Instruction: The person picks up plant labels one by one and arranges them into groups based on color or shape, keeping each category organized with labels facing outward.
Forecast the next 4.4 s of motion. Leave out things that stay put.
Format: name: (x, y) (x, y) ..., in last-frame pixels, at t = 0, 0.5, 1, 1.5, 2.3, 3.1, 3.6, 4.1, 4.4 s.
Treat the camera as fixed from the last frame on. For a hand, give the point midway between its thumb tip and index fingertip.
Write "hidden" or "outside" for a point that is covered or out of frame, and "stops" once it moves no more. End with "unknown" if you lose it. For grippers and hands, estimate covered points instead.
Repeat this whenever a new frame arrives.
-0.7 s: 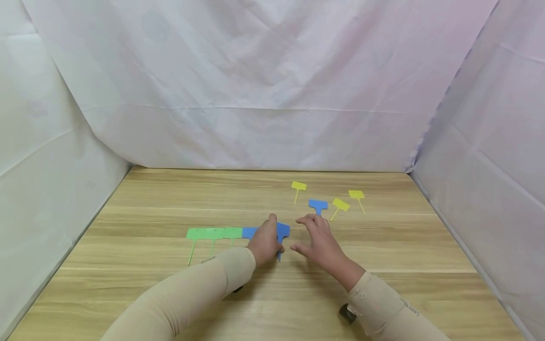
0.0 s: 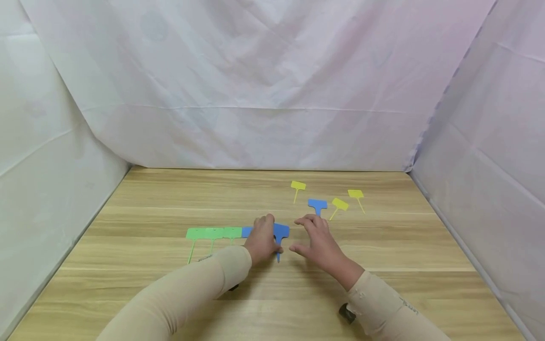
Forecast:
left hand: (279, 239) (278, 240) (277, 240) (276, 241) (274, 241) (272, 236) (275, 242) (277, 250) (277, 252)
right hand: (293, 237) (292, 237) (291, 238) (289, 238) (289, 239) (291, 239) (295, 236) (303, 231) (309, 226)

